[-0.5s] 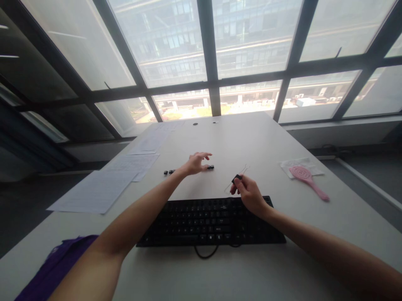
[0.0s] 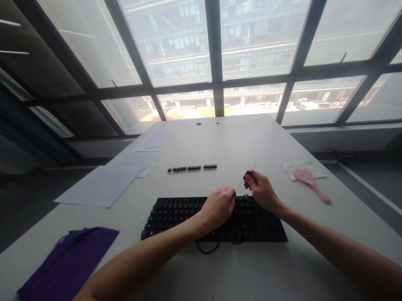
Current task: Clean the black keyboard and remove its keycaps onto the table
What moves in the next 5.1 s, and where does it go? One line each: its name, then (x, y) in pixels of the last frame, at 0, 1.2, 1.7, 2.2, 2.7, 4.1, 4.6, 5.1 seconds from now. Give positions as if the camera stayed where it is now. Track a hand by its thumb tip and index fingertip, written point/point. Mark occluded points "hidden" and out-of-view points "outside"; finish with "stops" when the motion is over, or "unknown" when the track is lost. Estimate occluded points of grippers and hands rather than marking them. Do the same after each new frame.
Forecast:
wire keycap puller with black grip: (248, 175) (239, 191) (244, 185) (244, 184) (247, 179) (246, 179) (247, 181) (240, 192)
black keycap: hidden hidden (235, 194) (234, 193) (236, 192) (221, 164) stops
left hand: (233, 198)/(235, 202) (238, 202)/(237, 201) (238, 198)/(240, 194) (235, 197)/(236, 188) (234, 192)/(237, 189) (220, 167)/(223, 162) (234, 188)/(241, 188) (235, 200)/(241, 200)
right hand: (246, 175)/(246, 184) (238, 193)/(239, 201) (243, 187)/(242, 193) (241, 187)/(240, 193) (244, 180)/(243, 188) (245, 179)/(243, 189) (245, 183)/(246, 191) (242, 194)/(240, 200)

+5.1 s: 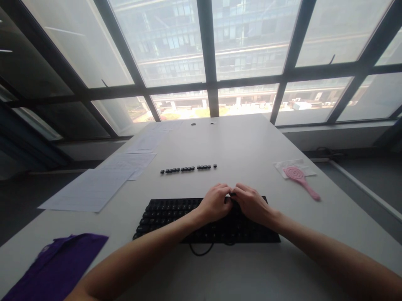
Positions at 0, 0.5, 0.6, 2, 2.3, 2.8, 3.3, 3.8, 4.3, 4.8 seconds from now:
wire keycap puller with black grip: (234, 192) (243, 182) (242, 184) (244, 178) (244, 178) (247, 176) (243, 180) (240, 186) (238, 190) (241, 187)
black keycap: hidden (236, 194) (234, 194) (219, 163) stops
left hand: (229, 200)/(234, 200) (238, 198)/(239, 196) (237, 197)/(239, 194) (220, 166)/(222, 162) (219, 167)/(221, 160) (222, 169)/(225, 165) (230, 197)/(238, 190) (235, 200)/(241, 196) (236, 201)/(239, 200) (242, 200)/(241, 200)
right hand: (235, 195)/(233, 200) (240, 186)/(241, 193) (241, 185)/(241, 192) (242, 178)/(242, 185) (242, 178)/(242, 185) (244, 177)/(243, 182) (242, 182)/(242, 189) (240, 186)/(243, 193) (239, 192)/(241, 199) (241, 189)/(243, 197)

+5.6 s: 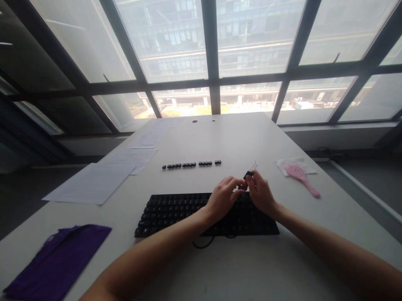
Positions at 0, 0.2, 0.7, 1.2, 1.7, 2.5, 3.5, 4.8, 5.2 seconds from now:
wire keycap puller with black grip: (249, 175) (249, 173) (248, 174) (247, 175) (246, 175) (246, 175) (204, 189) (143, 205) (146, 202)
black keycap: (241, 187) (242, 188) (223, 158) (224, 160) (223, 161) stops
left hand: (244, 191)/(245, 185) (243, 192)/(246, 188) (225, 161)/(226, 157) (223, 162)/(226, 159) (222, 164)/(225, 159) (222, 162)/(224, 154) (145, 214)/(152, 209) (140, 210)/(148, 212) (143, 212)/(150, 209)
right hand: (247, 177)/(247, 182) (248, 175)/(248, 181) (247, 176)/(246, 181) (245, 178)/(245, 182) (245, 178)/(245, 183) (245, 178)/(245, 183) (202, 191)/(201, 197) (144, 208)/(141, 214) (146, 203)/(146, 211)

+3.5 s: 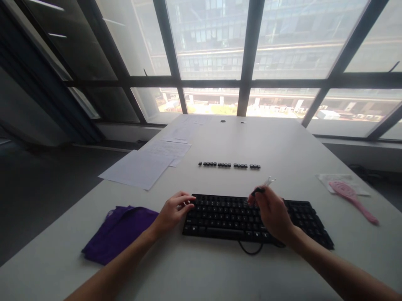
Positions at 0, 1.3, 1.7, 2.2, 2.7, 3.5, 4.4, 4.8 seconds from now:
wire keycap puller with black grip: (258, 191) (190, 195) (194, 193) stops
right hand: (257, 193)/(254, 199) (191, 199)/(189, 203) (195, 194)/(195, 202) stops

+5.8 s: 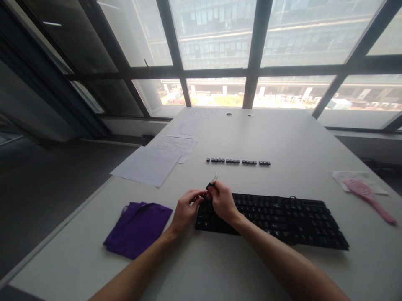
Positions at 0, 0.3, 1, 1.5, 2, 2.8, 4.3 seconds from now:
wire keycap puller with black grip: (210, 186) (209, 188) (212, 184) (214, 184) (212, 184) (218, 181) (216, 186)
black keycap: (204, 196) (204, 196) (203, 198) (201, 167) (206, 164) stops
left hand: (203, 198)/(207, 195) (203, 198)/(206, 193) (203, 202)/(205, 197) (202, 169)/(201, 166) (207, 166)/(206, 163) (207, 166)/(206, 163) (210, 197)/(213, 195)
right hand: (209, 189)/(210, 197) (210, 190)/(209, 196) (211, 187)/(209, 191) (211, 186)/(210, 191) (211, 187)/(209, 192) (217, 182)/(214, 187) (216, 188)/(215, 196)

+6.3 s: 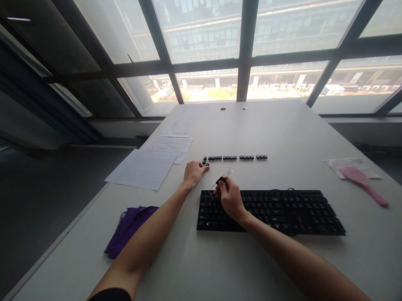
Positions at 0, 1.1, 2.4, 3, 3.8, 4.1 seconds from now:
black keycap: hidden hidden hidden (213, 195) (207, 181) (210, 169)
left hand: (209, 167)/(205, 170) (209, 165)/(204, 168) (216, 198)/(216, 198) (214, 197)/(214, 193) (210, 183)/(209, 180) (211, 171)/(209, 169)
right hand: (220, 181)/(218, 186) (220, 181)/(219, 186) (218, 188)/(219, 195) (220, 188)/(217, 194) (223, 181)/(221, 187) (223, 182)/(221, 188)

